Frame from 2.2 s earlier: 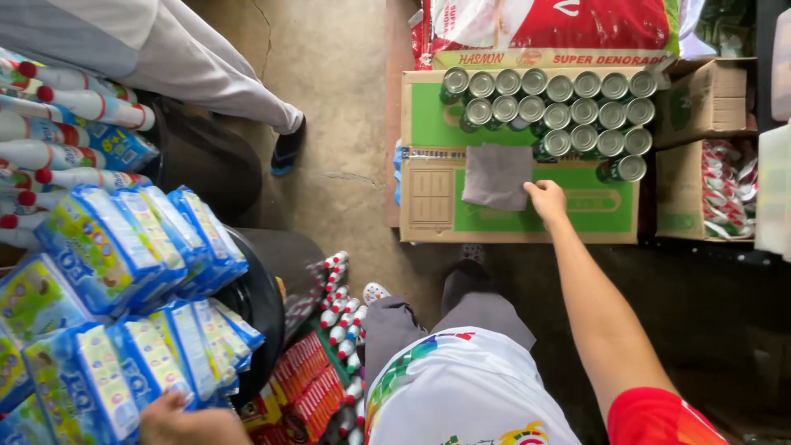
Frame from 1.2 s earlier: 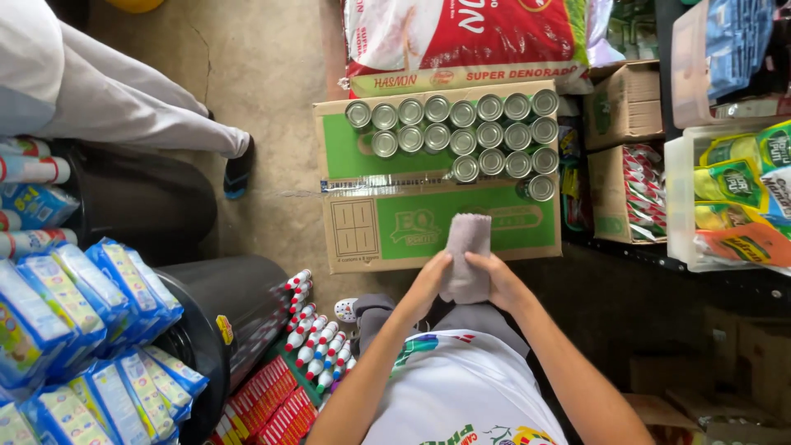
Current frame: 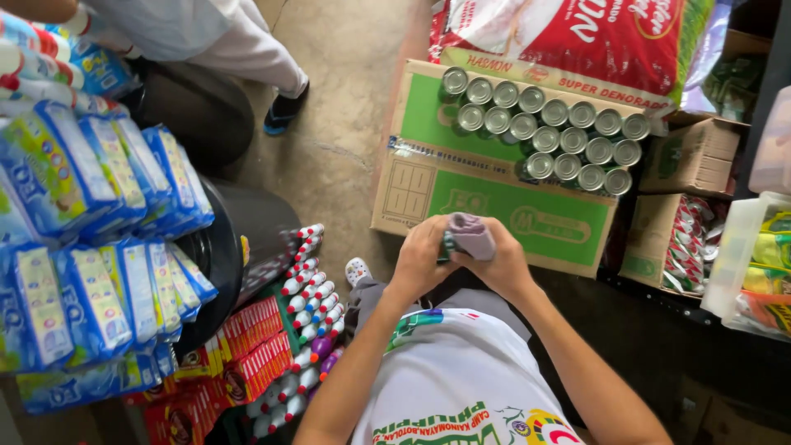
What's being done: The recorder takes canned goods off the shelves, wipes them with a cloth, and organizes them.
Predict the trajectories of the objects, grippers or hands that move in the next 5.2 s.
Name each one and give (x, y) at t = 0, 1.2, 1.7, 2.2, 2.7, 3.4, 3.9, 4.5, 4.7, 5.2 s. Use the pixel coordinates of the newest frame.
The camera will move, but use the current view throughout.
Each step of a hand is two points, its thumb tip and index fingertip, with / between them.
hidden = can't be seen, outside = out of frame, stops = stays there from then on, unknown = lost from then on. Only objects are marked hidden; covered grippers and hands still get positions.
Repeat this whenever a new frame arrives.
gray wiping cloth: (471, 236) (307, 260) (295, 247) (298, 247) (359, 230) (323, 288) (351, 270) (331, 301) (366, 260) (375, 247)
green KIM can: (446, 244) (342, 246) (344, 241) (353, 237) (377, 230) (373, 208) (376, 213) (373, 224) (384, 246) (381, 238)
left hand: (456, 258)/(442, 218) (332, 272)/(319, 231) (296, 246)/(325, 228) (307, 219)/(335, 214) (332, 225)/(360, 210) (335, 221)/(376, 224) (333, 225)/(377, 224) (330, 228)/(389, 242) (348, 224)/(390, 221) (347, 222)/(388, 212)
right hand: (463, 245)/(484, 215) (312, 282)/(301, 261) (300, 262)/(287, 239) (303, 275)/(285, 247) (346, 256)/(362, 216) (339, 293)/(354, 261) (367, 271)/(379, 244) (347, 298)/(362, 275) (356, 283)/(353, 261) (360, 272)/(371, 243)

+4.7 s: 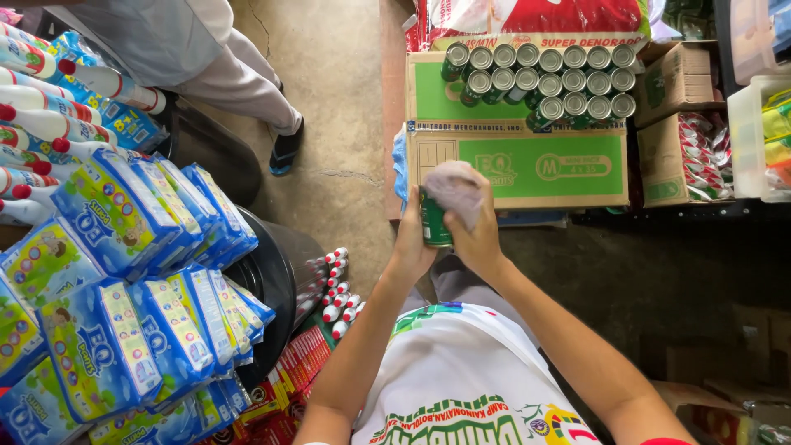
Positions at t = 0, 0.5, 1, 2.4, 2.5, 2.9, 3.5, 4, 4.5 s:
gray wiping cloth: (455, 189) (459, 179) (470, 172) (475, 178) (475, 178) (475, 178) (475, 178) hidden hidden
green KIM can: (435, 219) (434, 208) (439, 193) (371, 265) (352, 276) (259, 337) (105, 382) outside outside
left hand: (410, 189)/(444, 183) (412, 183)/(442, 173) (415, 172)/(444, 161) (348, 264)/(364, 247) (327, 283)/(343, 262) (200, 395)/(212, 344) outside outside outside
right hand: (438, 231)/(435, 205) (438, 222)/(443, 190) (449, 210)/(463, 174) (408, 222)/(402, 222) (375, 251)/(364, 249) (272, 347)/(256, 323) (123, 390)/(103, 362) outside outside

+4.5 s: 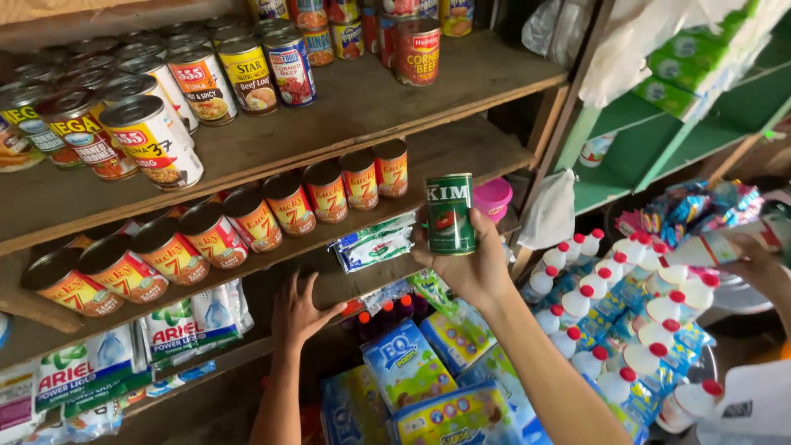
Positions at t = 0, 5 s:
green KIM can: (450, 214) outside
left hand: (343, 305)/(311, 272) (310, 298)/(311, 288)
right hand: (473, 213)/(432, 202) outside

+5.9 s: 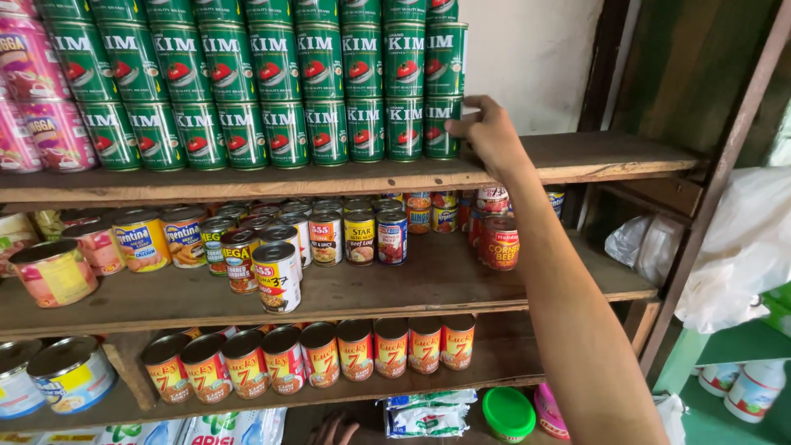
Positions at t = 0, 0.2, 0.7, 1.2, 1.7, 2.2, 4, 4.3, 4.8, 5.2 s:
right hand: (446, 126)/(462, 103) (450, 129)/(457, 108) (446, 132)/(449, 112) (432, 126)/(441, 108) (422, 136)/(445, 116) (420, 138)/(450, 120) outside outside outside unknown

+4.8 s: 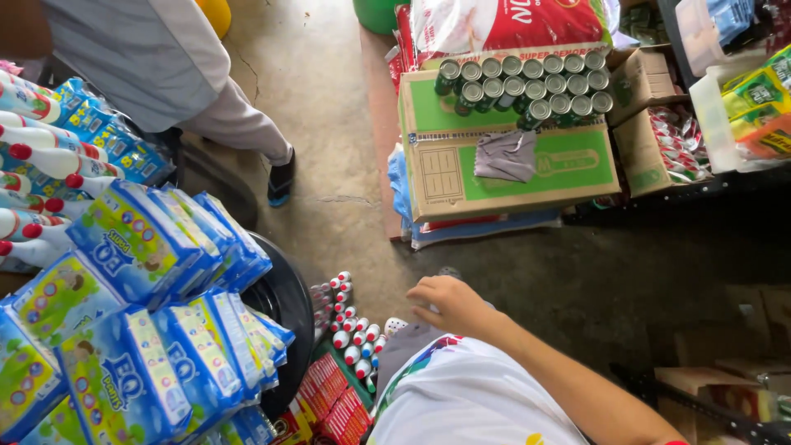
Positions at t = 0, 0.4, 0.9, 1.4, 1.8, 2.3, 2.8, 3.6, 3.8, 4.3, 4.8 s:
gray wiping cloth: (506, 156) (506, 156) (503, 138) (573, 184) (591, 127) (501, 142) (429, 274) (452, 302) (445, 294) (460, 276) (467, 270)
green KIM can: (534, 114) (534, 114) (534, 114) (527, 122) (536, 131) (483, 176) (404, 244) (437, 286) (427, 273) (432, 266) (437, 260)
right hand: (411, 314)/(411, 304) (477, 224)/(476, 213) (488, 206)/(483, 167) (551, 244)/(559, 223) (583, 177)/(580, 170) (462, 207)/(462, 191) (428, 269)/(433, 233) (429, 291)/(448, 223) (443, 281)/(441, 240) (453, 259)/(444, 236) (454, 258)/(447, 231)

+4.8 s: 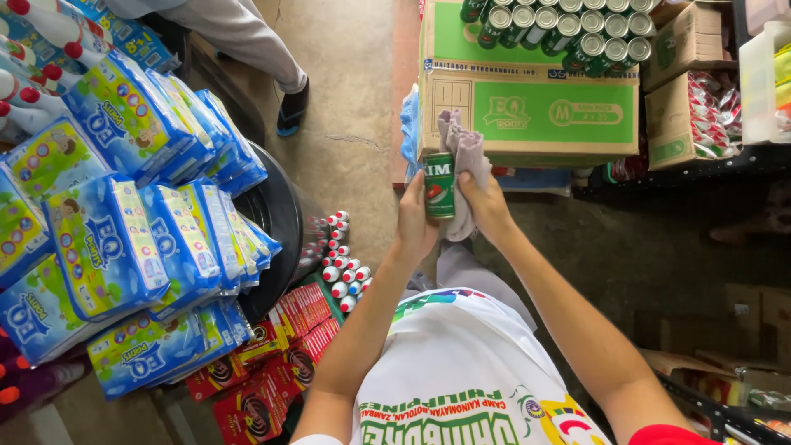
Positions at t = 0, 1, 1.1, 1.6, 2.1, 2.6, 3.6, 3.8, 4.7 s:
gray wiping cloth: (466, 167) (463, 183) (472, 186) (465, 183) (479, 161) (452, 191) (488, 168) (482, 168) (504, 155)
green KIM can: (439, 185) (443, 205) (442, 192) (436, 181) (450, 190) (428, 175) (464, 148) (466, 152) (470, 145)
left hand: (420, 175)/(442, 165) (427, 191)/(448, 177) (446, 201)/(450, 172) (445, 209)/(440, 163) (459, 206)/(450, 164) (417, 172)/(447, 165) (448, 143)/(482, 141) (452, 145)/(484, 146) (461, 141)/(489, 139)
right hand: (457, 187)/(455, 161) (452, 224)/(460, 184) (471, 207)/(478, 168) (477, 219)/(461, 182) (472, 171)/(466, 150) (469, 213)/(455, 181) (492, 193)/(486, 157) (494, 194)/(483, 159) (509, 179)/(502, 149)

